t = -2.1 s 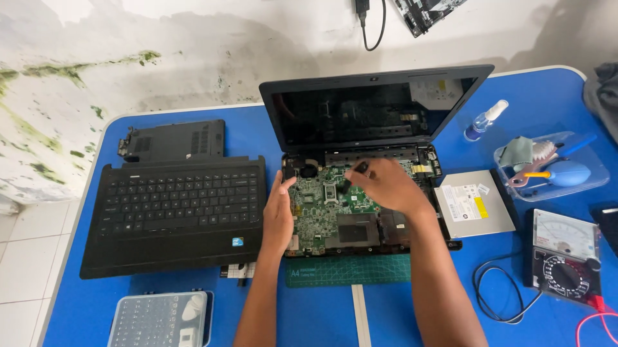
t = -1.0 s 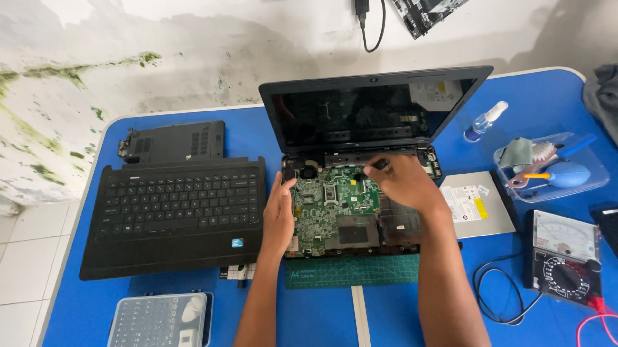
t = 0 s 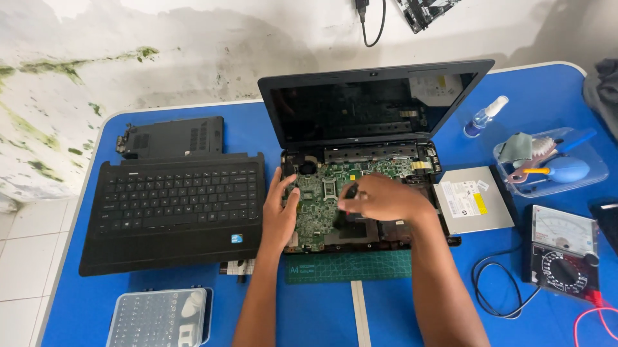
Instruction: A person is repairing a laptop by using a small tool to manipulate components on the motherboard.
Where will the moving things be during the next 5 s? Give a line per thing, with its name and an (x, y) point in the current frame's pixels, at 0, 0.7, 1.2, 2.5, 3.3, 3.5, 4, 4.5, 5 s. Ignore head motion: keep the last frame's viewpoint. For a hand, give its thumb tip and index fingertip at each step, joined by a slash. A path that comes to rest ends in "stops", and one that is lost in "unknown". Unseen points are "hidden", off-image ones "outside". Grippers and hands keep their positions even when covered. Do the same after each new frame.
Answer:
small black cleaning brush: (346, 205) (350, 214) (358, 217) (384, 199) (388, 205) (389, 213) (391, 209) (389, 204) (388, 202)
left hand: (297, 190)/(298, 175) (298, 190)/(298, 176) (298, 190)/(298, 175) (317, 198)/(315, 185) (319, 206)/(316, 186) stops
right hand: (339, 204)/(339, 207) (339, 211)/(343, 209) (345, 212)/(368, 223) (389, 190)/(386, 206) (390, 198)/(398, 223) (391, 201)/(397, 224) (393, 197)/(397, 220) (395, 197)/(396, 217) (397, 197)/(397, 212)

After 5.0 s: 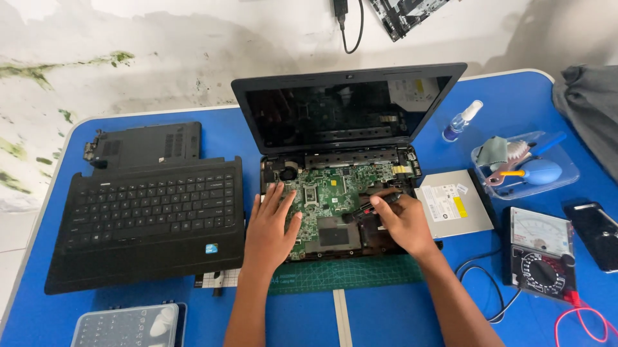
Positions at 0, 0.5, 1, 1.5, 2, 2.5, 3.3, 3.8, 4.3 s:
small black cleaning brush: (369, 207) (373, 216) (370, 210) (372, 217) (371, 219) (365, 231) (350, 217) (351, 224) (347, 230)
right hand: (378, 202)/(377, 217) (371, 202)/(376, 228) (375, 202)/(374, 216) (372, 205)/(375, 227) (376, 205)/(373, 220) (363, 212)/(366, 232) (359, 217)/(353, 219) (355, 217)/(351, 219) (349, 221)/(346, 228)

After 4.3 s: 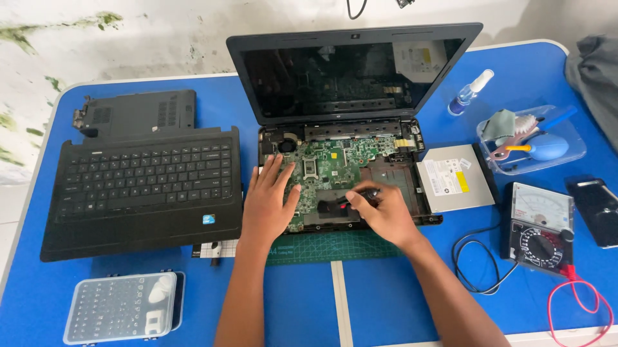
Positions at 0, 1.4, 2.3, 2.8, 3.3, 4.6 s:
small black cleaning brush: (348, 201) (336, 216) (337, 220) (344, 218) (330, 222) (333, 225)
right hand: (350, 193)/(347, 200) (332, 215)/(332, 212) (333, 214)/(331, 218) (338, 212)/(339, 219) (325, 224)/(324, 216) (328, 222)/(326, 221)

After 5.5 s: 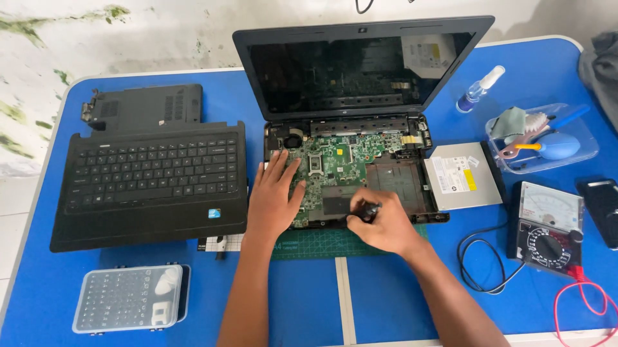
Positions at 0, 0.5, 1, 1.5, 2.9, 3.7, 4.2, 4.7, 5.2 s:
small black cleaning brush: (357, 215) (367, 212) (381, 202) (402, 191) (398, 192) (398, 189) (400, 181) (397, 175) (393, 183)
right hand: (355, 214)/(354, 213) (365, 207)/(364, 209) (376, 203)/(377, 203) (397, 185)/(400, 188) (388, 177)/(403, 187) (388, 183)/(395, 189) (392, 173)/(393, 178) (397, 171)/(393, 174) (389, 176)/(390, 182)

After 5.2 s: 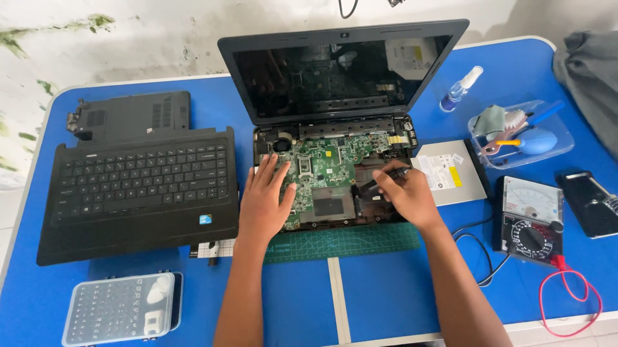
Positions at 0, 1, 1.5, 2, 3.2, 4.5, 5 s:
small black cleaning brush: (380, 182) (384, 169) (380, 173) (385, 172) (388, 169) (382, 173) (394, 163)
right hand: (377, 175)/(378, 181) (384, 166)/(384, 167) (370, 174)/(372, 170) (381, 173)/(382, 168) (382, 171)/(385, 162) (381, 175)/(380, 165) (405, 162)/(396, 160)

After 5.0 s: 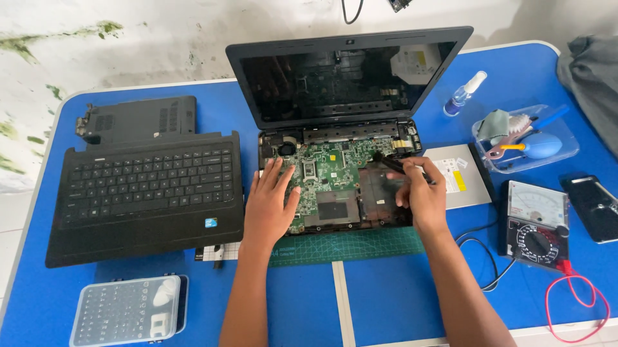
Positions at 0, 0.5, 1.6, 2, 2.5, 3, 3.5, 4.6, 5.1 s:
right hand: (408, 166)/(400, 164) (399, 170)/(391, 174) (389, 171)/(386, 172) (397, 167)/(392, 165) (398, 169)/(395, 162) (402, 169)/(394, 163) (388, 171)/(386, 166) (400, 176)/(402, 169) (399, 176)/(404, 170)

